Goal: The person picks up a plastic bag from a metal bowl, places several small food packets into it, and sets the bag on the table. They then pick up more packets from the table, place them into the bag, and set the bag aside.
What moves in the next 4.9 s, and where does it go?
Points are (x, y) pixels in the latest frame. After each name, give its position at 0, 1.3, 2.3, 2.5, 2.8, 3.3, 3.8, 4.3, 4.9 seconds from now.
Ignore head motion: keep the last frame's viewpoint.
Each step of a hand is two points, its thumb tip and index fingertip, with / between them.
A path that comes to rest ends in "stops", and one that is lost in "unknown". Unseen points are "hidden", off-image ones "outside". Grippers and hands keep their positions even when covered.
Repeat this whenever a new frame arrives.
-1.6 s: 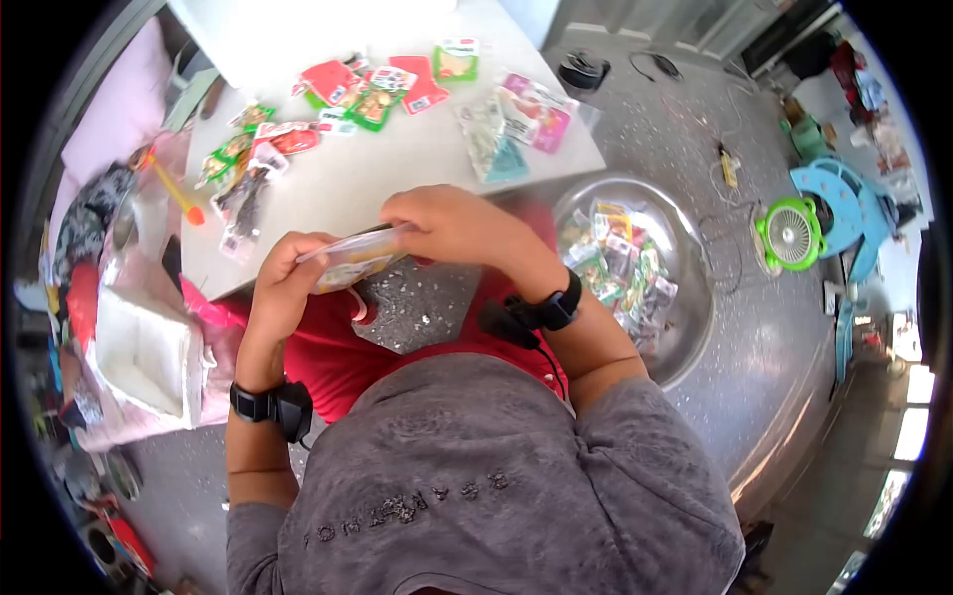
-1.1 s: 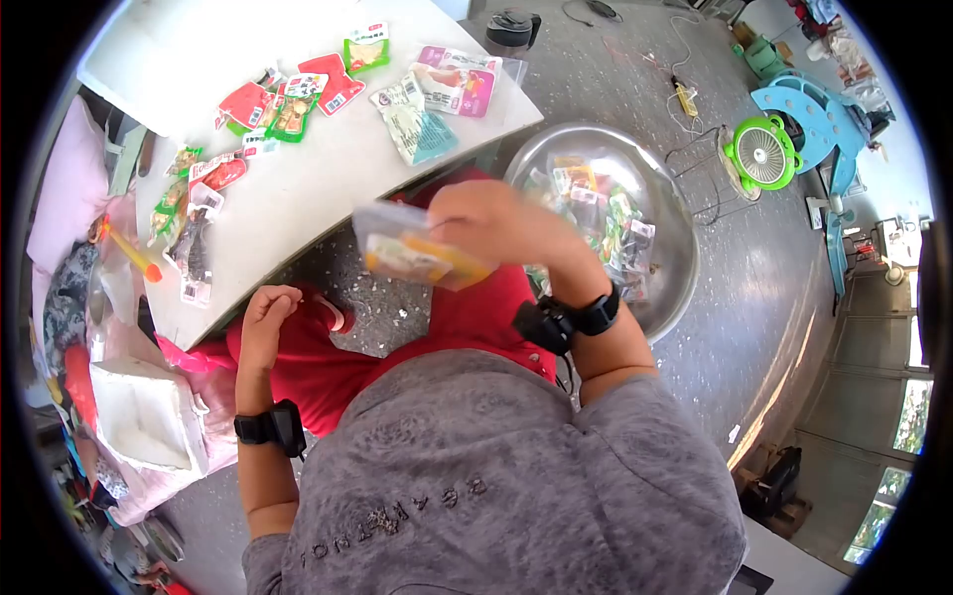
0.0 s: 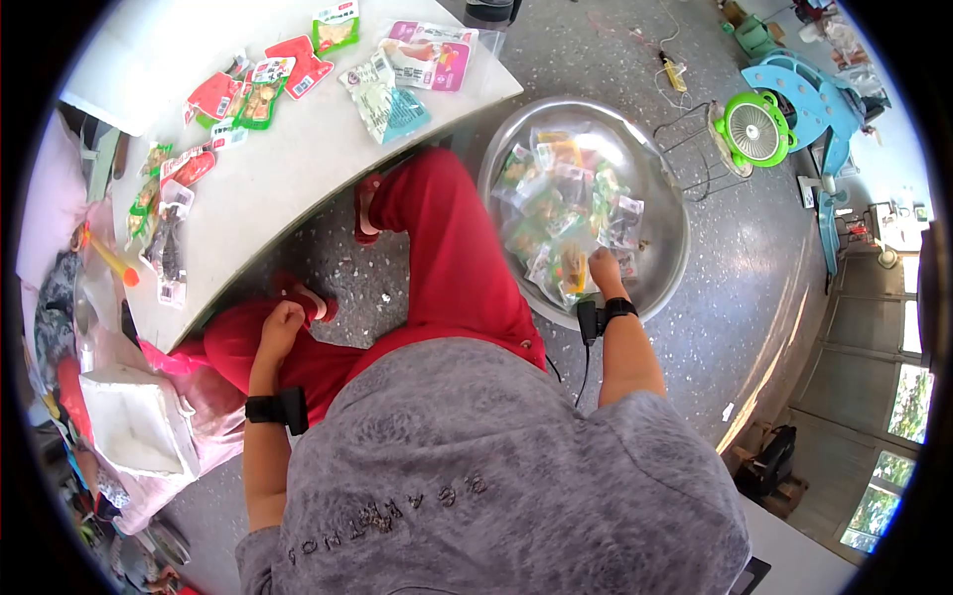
clear zip bag of yellow snack packets: (573, 268) (531, 238) hidden hidden hidden hidden hidden hidden hidden
clear plastic zip bag: hidden hidden hidden hidden hidden hidden (117, 411) (213, 333) (218, 324)
left hand: (298, 314)/(301, 315) (301, 320)/(301, 317) (259, 326)/(257, 320) (192, 359)/(186, 356) (151, 422)/(138, 423) (158, 424)/(159, 423) (133, 415)/(136, 413) (252, 318)/(258, 324) (227, 326)/(229, 328)
right hand: (591, 256)/(593, 257) (562, 236)/(560, 235) (425, 208)/(421, 195) (424, 207)/(421, 197) (422, 206)/(419, 197) (417, 208)/(415, 198) (411, 198)/(405, 190) (267, 288)/(268, 283) (256, 278)/(261, 284)

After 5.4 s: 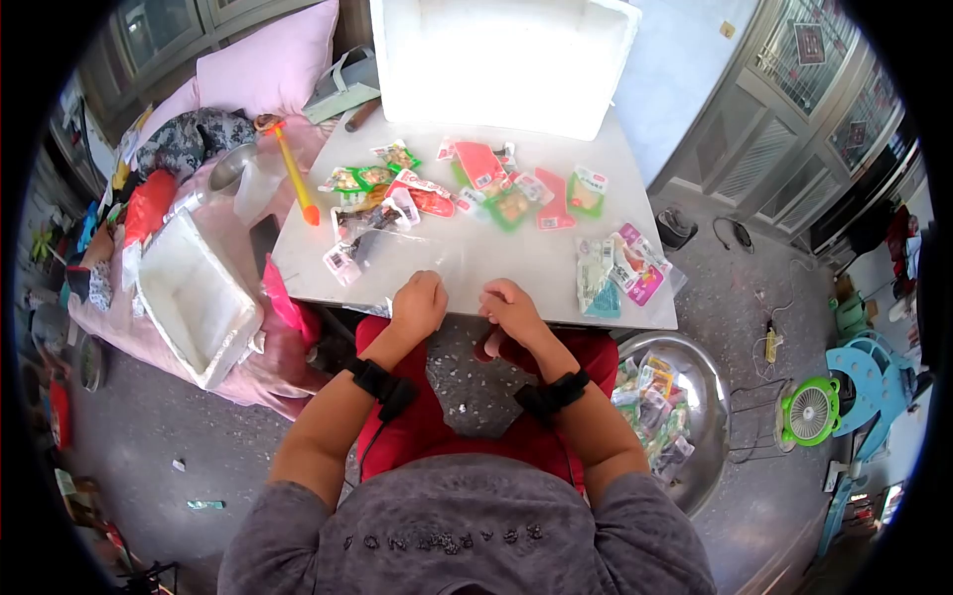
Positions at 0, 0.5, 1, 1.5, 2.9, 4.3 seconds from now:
clear plastic zip bag: (399, 268) (406, 253) (404, 252) (406, 249) (444, 278) (432, 256)
red snack packet: (552, 201) (552, 201) (548, 191) (574, 224) (459, 276) (439, 252)
left hand: (438, 286)/(435, 285) (452, 278)/(446, 279) (451, 278)/(447, 278) (452, 278)/(446, 279) (493, 294)/(489, 289) (482, 292)/(478, 287)
right hand: (484, 297)/(483, 291) (643, 233)/(641, 230) (536, 220)/(554, 208) (570, 229)/(575, 222) (506, 290)/(503, 290) (530, 206)/(539, 193)

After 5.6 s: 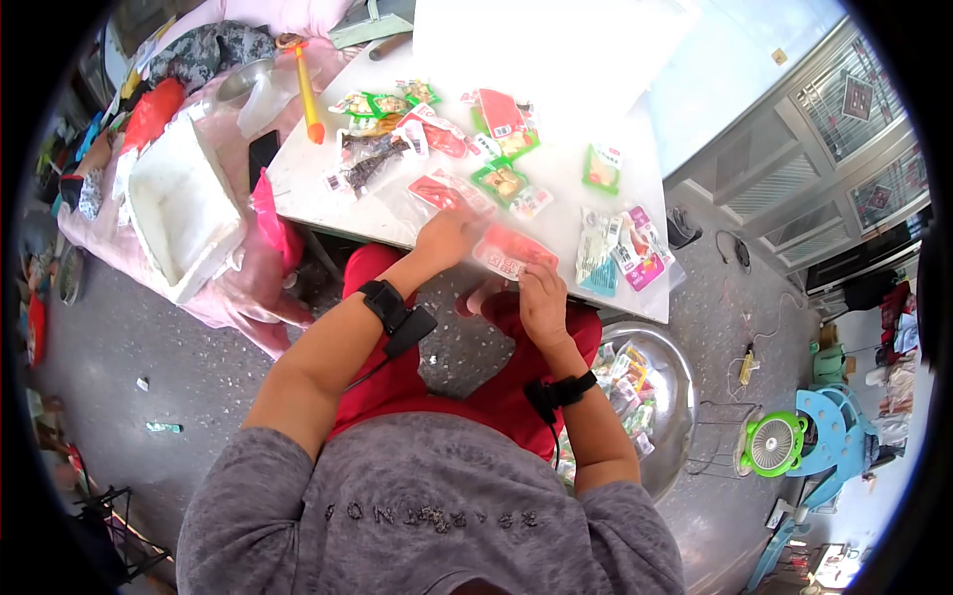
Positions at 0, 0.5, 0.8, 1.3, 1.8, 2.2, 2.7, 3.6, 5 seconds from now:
clear plastic zip bag: (435, 196) (444, 210) (448, 216) (447, 215) (453, 212) (455, 214) (464, 228) (442, 204) (456, 218)
red snack packet: (439, 195) (444, 203) (445, 208) (443, 206) (446, 204) (447, 208) (447, 214) (437, 193) (453, 205)
red snack packet: (515, 250) (522, 257) (531, 261) (528, 260) (540, 270) (542, 269) (463, 232) (427, 207) (442, 221)
red snack packet: (500, 113) (500, 113) (500, 113) (500, 113) (500, 113) (500, 113) (500, 113) (500, 113) (491, 92)
left hand: (481, 226)/(471, 228) (482, 224)/(468, 232) (484, 227)/(471, 234) (479, 234)/(466, 233) (481, 234)/(468, 236) (482, 226)/(473, 231) (512, 247)/(504, 242) (504, 232)/(494, 223) (473, 92)/(465, 87)
right hand: (524, 286)/(523, 277) (516, 294)/(517, 285) (518, 295)/(519, 290) (533, 274)/(547, 255) (544, 276)/(538, 261) (553, 269)/(545, 254) (508, 240)/(497, 231) (496, 233)/(488, 229) (512, 239)/(520, 226)

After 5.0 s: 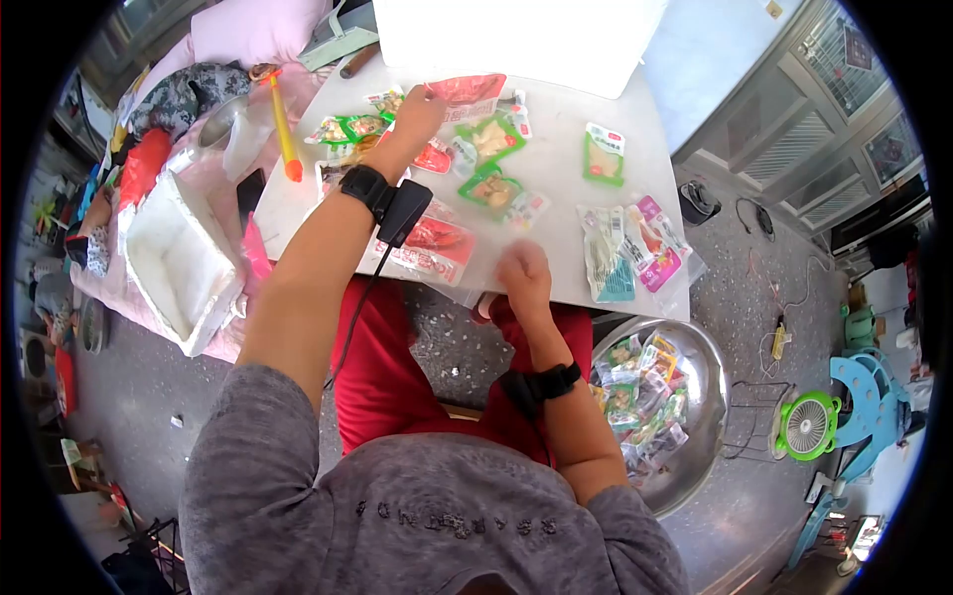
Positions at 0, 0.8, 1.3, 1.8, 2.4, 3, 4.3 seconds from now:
clear plastic zip bag: (439, 253) (439, 253) (419, 254) (422, 250) (418, 250) (415, 252) (435, 259)
red snack packet: (429, 254) (429, 254) (395, 253) (394, 251) (390, 253) (391, 256) (397, 261)
red snack packet: (466, 95) (517, 227) (557, 258) (537, 301) (506, 296) (494, 280) (437, 243)
left hand: (442, 102)/(434, 96) (504, 284)/(501, 266) (485, 267)/(471, 225) (474, 299)/(464, 256) (457, 285)/(458, 269) (465, 291)/(464, 272) (454, 320)/(465, 301)
right hand: (507, 259)/(514, 241) (506, 291)/(507, 273) (586, 296)/(579, 286) (573, 318)/(565, 314) (550, 303)/(543, 302) (532, 280)/(525, 277) (530, 277)/(531, 271)

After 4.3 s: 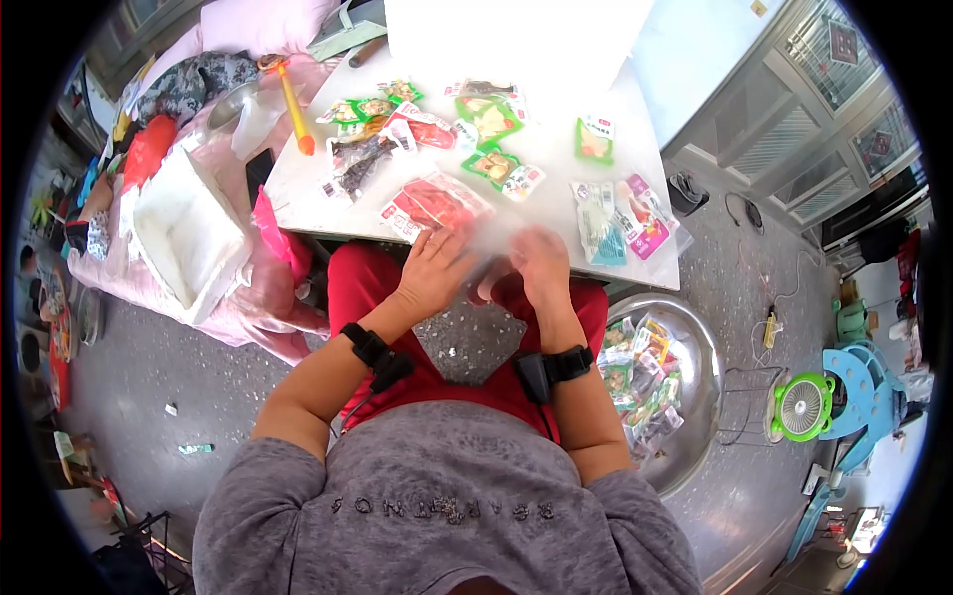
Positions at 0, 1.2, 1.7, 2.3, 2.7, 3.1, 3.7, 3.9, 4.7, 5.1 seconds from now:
clear plastic zip bag: (444, 213) (543, 337) (681, 370) (656, 437) hidden hidden hidden hidden hidden hidden
red snack packet: (444, 204) (537, 345) (671, 376) hidden hidden hidden hidden hidden hidden hidden
left hand: (459, 275)/(469, 255) (490, 297)/(501, 299) (433, 296)/(435, 299) (434, 298)/(435, 299) (428, 298)/(430, 299) (391, 247)/(393, 246) (239, 215)/(228, 203) (203, 250)/(188, 243) (220, 258)/(214, 261) (209, 257)/(208, 259)
right hand: (529, 234)/(530, 229) (563, 341)/(563, 339) (688, 381)/(685, 383) (646, 460)/(646, 464) (636, 383)/(636, 380) (583, 305)/(590, 293) (574, 310)/(578, 298) stops

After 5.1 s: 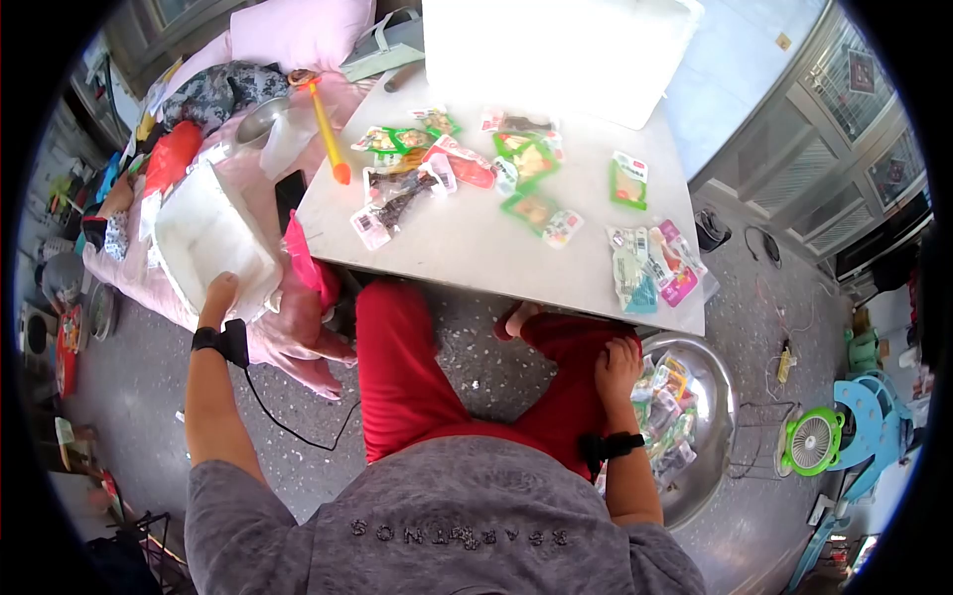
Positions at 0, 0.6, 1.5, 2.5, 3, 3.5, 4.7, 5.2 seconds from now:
clear plastic zip bag: hidden (242, 272) (422, 283) (445, 230) (445, 232) (471, 249) (465, 245) (456, 246)
green snack packet with white label: (541, 217) (541, 217) (541, 217) (539, 213) (580, 246) (556, 269) (468, 248) (445, 248)
left hand: (234, 277)/(234, 279) (220, 251)/(216, 254) (475, 278)/(475, 259) (496, 265)/(491, 254) (501, 261)/(495, 263) (530, 266)/(524, 264) (524, 256)/(517, 253) (516, 254)/(510, 254)
right hand: (605, 354)/(610, 344) (608, 355)/(611, 345) (489, 273)/(485, 274) (560, 223)/(560, 222) (601, 256)/(600, 241) (575, 271)/(574, 261) (521, 266)/(518, 273) (511, 256)/(504, 253)

